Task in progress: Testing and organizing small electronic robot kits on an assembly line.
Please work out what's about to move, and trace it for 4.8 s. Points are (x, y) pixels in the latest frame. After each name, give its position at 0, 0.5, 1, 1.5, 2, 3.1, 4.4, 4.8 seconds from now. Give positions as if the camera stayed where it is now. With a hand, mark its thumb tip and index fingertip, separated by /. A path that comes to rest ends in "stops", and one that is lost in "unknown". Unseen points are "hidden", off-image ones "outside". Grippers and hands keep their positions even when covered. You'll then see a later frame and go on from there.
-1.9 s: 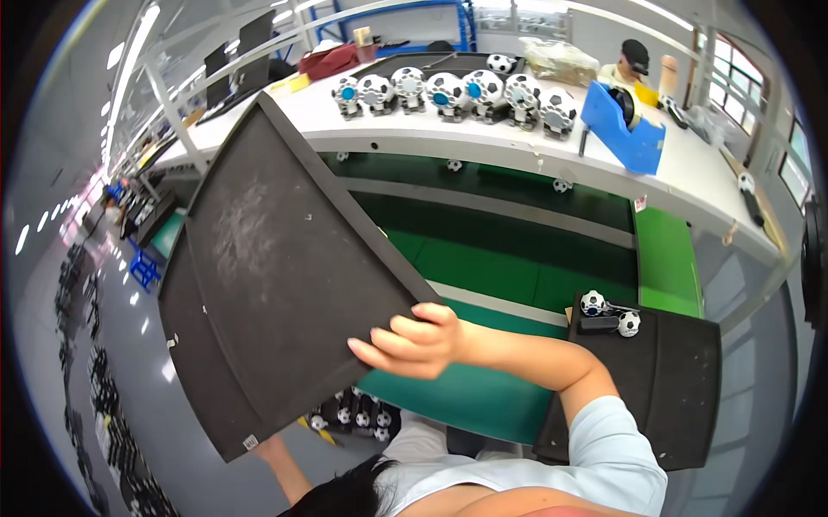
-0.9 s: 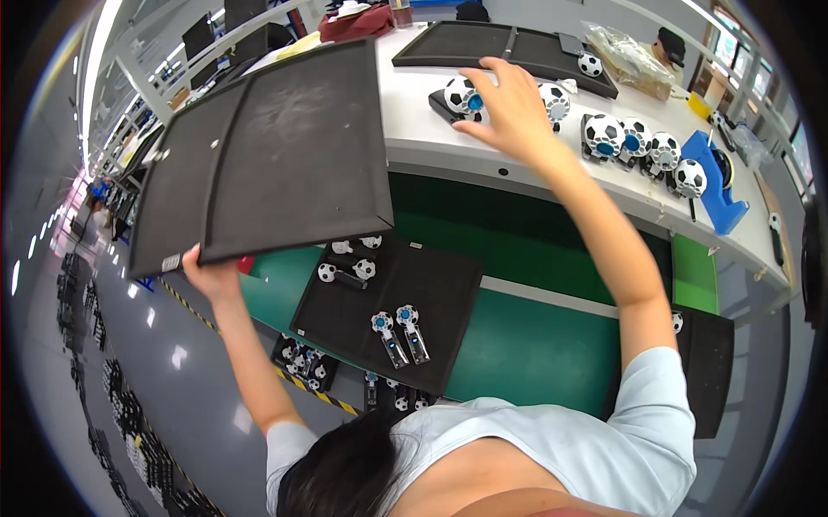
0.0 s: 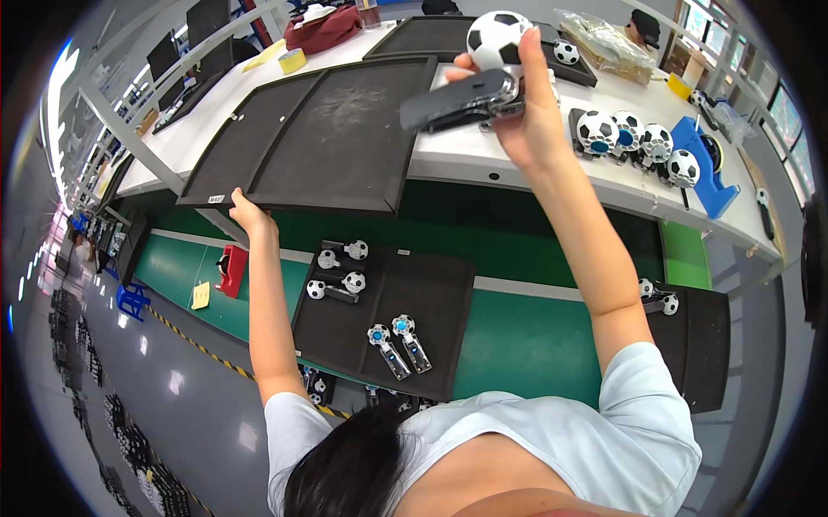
large black tray: (310, 140) (338, 122) stops
soccer-ball handheld fan: (479, 78) (457, 156) (384, 41) (402, 58) stops
soccer-ball handheld fan: (494, 101) (494, 101) (494, 101) (475, 128) (469, 119) hidden (363, 65) (363, 65)
soccer-ball handheld fan: (536, 103) (536, 103) (536, 103) (536, 103) (536, 103) (536, 103) (434, 77) (378, 78)
left hand: (234, 186)/(243, 188) (461, 213)/(442, 173) (378, 60)/(371, 40) (400, 53)/(405, 35) (456, 149)/(461, 103) (379, 76)/(387, 39) (422, 98)/(423, 69) (367, 84)/(374, 67)
right hand: (542, 33)/(475, 45) (435, 161)/(467, 125) (483, 123)/(479, 90) (492, 157)/(485, 120) (473, 140)/(492, 89) (518, 117)/(531, 76) (521, 137)/(545, 102) (585, 143)/(580, 110)

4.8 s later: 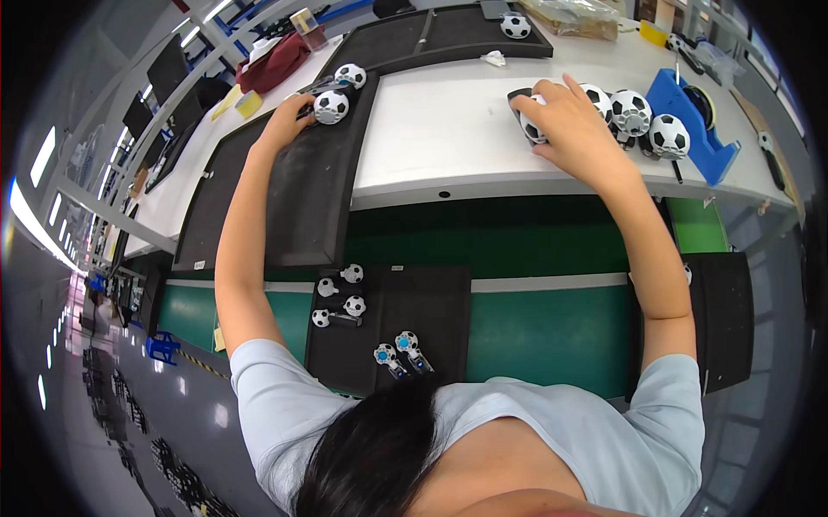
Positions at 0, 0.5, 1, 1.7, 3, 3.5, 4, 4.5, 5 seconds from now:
soccer-ball handheld fan: (533, 116) (445, 184) (278, 147) (299, 129) (284, 139) stops
soccer-ball handheld fan: (595, 105) (595, 105) (595, 105) (543, 108) (316, 142) stops
soccer-ball handheld fan: (629, 115) (629, 115) (629, 115) (629, 115) (595, 110) (512, 240) (424, 201) (284, 177) (260, 212)
soccer-ball handheld fan: (666, 137) (666, 137) (666, 137) (666, 137) (666, 137) (666, 137) (666, 137) (644, 136) (538, 241)
left hand: (313, 119)/(315, 100) (432, 216)/(410, 170) (278, 133)/(297, 137) (297, 113)/(304, 130) (312, 156)/(310, 130) (484, 275)/(472, 198) (436, 187)/(442, 201) (291, 148)/(301, 159) (357, 203)/(344, 178)
right hand: (540, 133)/(523, 98) (448, 223)/(439, 166) (533, 116)/(548, 73) (549, 132)/(558, 79) (602, 130)/(587, 91) (485, 268)/(475, 189) (585, 184)/(605, 114) (640, 148)/(644, 117) (559, 257)/(551, 189)

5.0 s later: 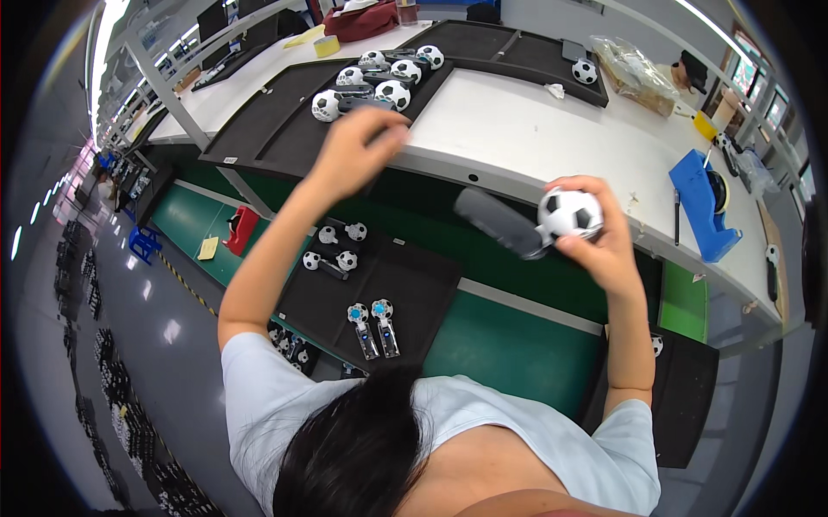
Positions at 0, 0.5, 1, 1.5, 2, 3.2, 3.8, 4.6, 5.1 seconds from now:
soccer-ball handheld fan: (541, 224) (439, 245) (352, 124) (343, 134) (332, 146) hidden hidden hidden hidden
soccer-ball handheld fan: (362, 328) (362, 328) (362, 328) (362, 328) (362, 328) (367, 323) (423, 340) (484, 354) (476, 364)
soccer-ball handheld fan: (386, 326) (386, 326) (386, 326) (386, 326) (386, 326) (384, 319) (450, 345) (517, 376) (510, 389)
left hand: (402, 149)/(397, 127) (437, 264)/(433, 215) (342, 132)/(351, 115) (311, 238)/(305, 231) (333, 197)/(314, 184) (382, 346)/(370, 340) (423, 358)/(428, 350) (481, 374)/(479, 359) (474, 383)/(472, 367)
right hand: (554, 241)/(563, 186) (440, 271)/(466, 210) (533, 292)/(558, 257) (500, 358)/(509, 346) (413, 332)/(415, 323) (385, 340)/(400, 327) (459, 366)/(458, 345) (513, 384)/(515, 359) (506, 394)/(508, 367)

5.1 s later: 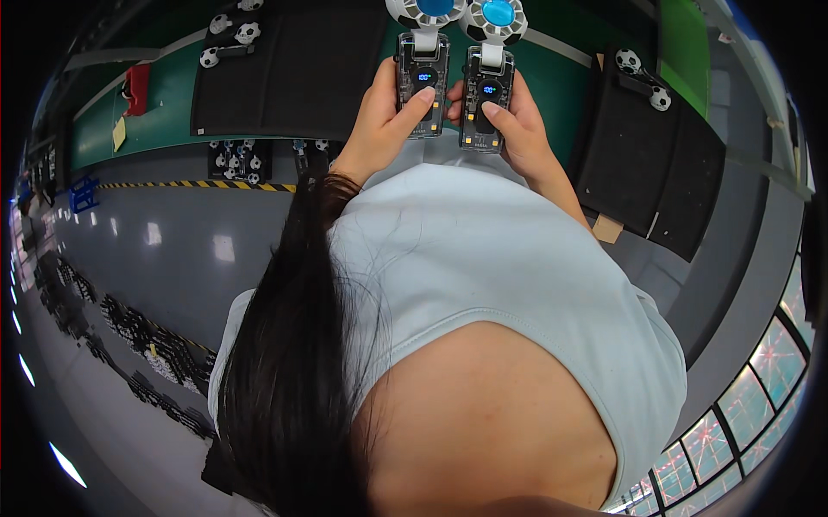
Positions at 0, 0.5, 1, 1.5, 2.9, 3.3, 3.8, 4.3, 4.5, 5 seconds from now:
soccer-ball handheld fan: (423, 57) (372, 67) (341, 95) (324, 85) (135, 97) (365, 25) (384, 76) (402, 83) (407, 65) (411, 67)
soccer-ball handheld fan: (490, 67) (525, 81) (549, 109) (538, 91) (691, 53) (483, 10) (515, 50) (527, 53) (527, 49) (535, 53)
left hand: (429, 92)/(422, 72) (391, 111)/(391, 85) (357, 132)/(358, 107) (350, 122)/(347, 86) (200, 34)/(214, 31) outside outside outside outside outside
right hand: (484, 102)/(478, 67) (509, 122)/(507, 77) (523, 148)/(529, 104) (516, 139)/(522, 88) (695, 49)/(659, 10) outside/(445, 4) (576, 38)/(478, 21) (588, 40)/(491, 22) (591, 36)/(494, 16) (596, 35)/(500, 10)

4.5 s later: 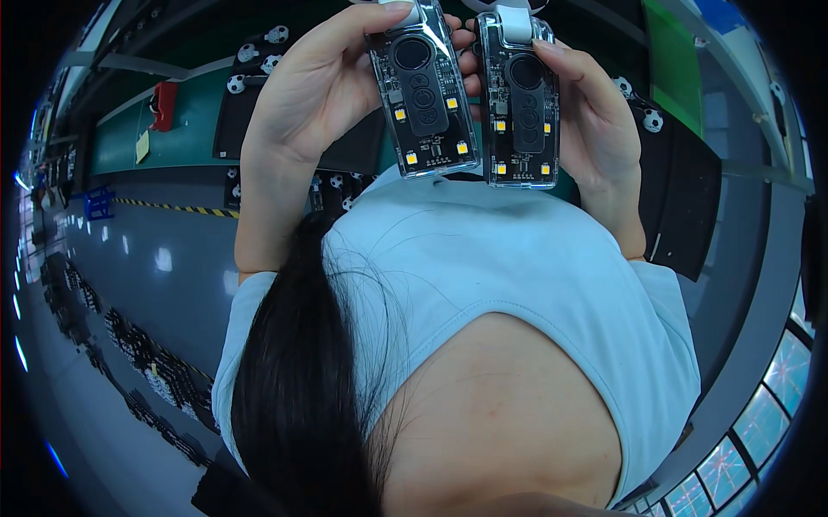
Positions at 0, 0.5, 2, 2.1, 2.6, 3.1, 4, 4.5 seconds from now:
soccer-ball handheld fan: (415, 65) (419, 67) outside outside outside (344, 66) (448, 105) (418, 97)
soccer-ball handheld fan: (517, 71) (523, 72) (481, 69) (483, 73) (488, 91) (487, 100) (482, 110) (450, 95)
soccer-ball handheld fan: (647, 118) (647, 118) (647, 118) (647, 118) (647, 118) (647, 118) (666, 110) (654, 100)
left hand: (385, 12)/(436, 20) (388, 9)/(444, 18) (143, 1)/outside unknown
right hand: (557, 43)/(482, 36) (560, 41)/(486, 31) (497, 57)/(468, 58) (498, 61)/(469, 62) (501, 79)/(472, 79) (494, 88)/(473, 92) (615, 87)/(629, 113) (638, 196)/(638, 204)

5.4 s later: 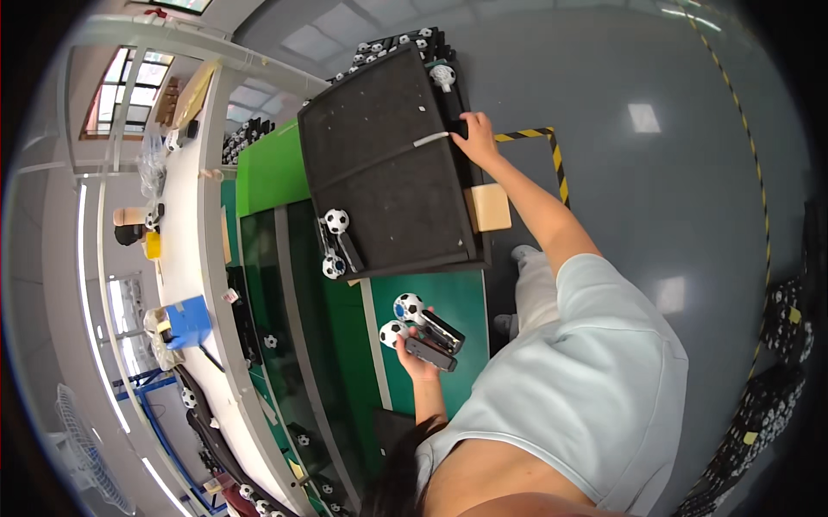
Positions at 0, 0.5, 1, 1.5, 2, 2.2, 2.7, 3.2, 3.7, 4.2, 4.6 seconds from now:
soccer-ball handheld fan: (417, 345) (418, 340) (372, 370) (371, 428) (375, 411) (378, 397) (365, 369) (377, 379) (375, 404) (362, 423) (355, 423)
soccer-ball handheld fan: (428, 322) (431, 315) (374, 338) (364, 389) (372, 375) (379, 362) (368, 334) (379, 348) (380, 351) (366, 359) (361, 349)
soccer-ball handheld fan: (449, 98) (466, 104) (322, 292) (316, 412) (384, 205) (477, 96) (468, 91) (463, 105) stops
left hand: (396, 336)/(412, 330) (401, 335)/(417, 327) (350, 366)/(363, 344) (336, 430)/(342, 408) (344, 413)/(350, 388) (346, 396)/(356, 373) (330, 362)/(346, 329) (330, 368)/(354, 331) (330, 405)/(335, 386) (333, 433)/(337, 418) (332, 430)/(334, 409)
right hand: (455, 135)/(463, 115) (465, 113)/(474, 101) (361, 233)/(322, 256) (285, 387)/(287, 366) (411, 185)/(391, 180) (472, 110)/(482, 101) (473, 103)/(478, 98) (418, 239)/(408, 245) (391, 353)/(377, 348) (387, 356)/(372, 353) (377, 347)/(373, 347)

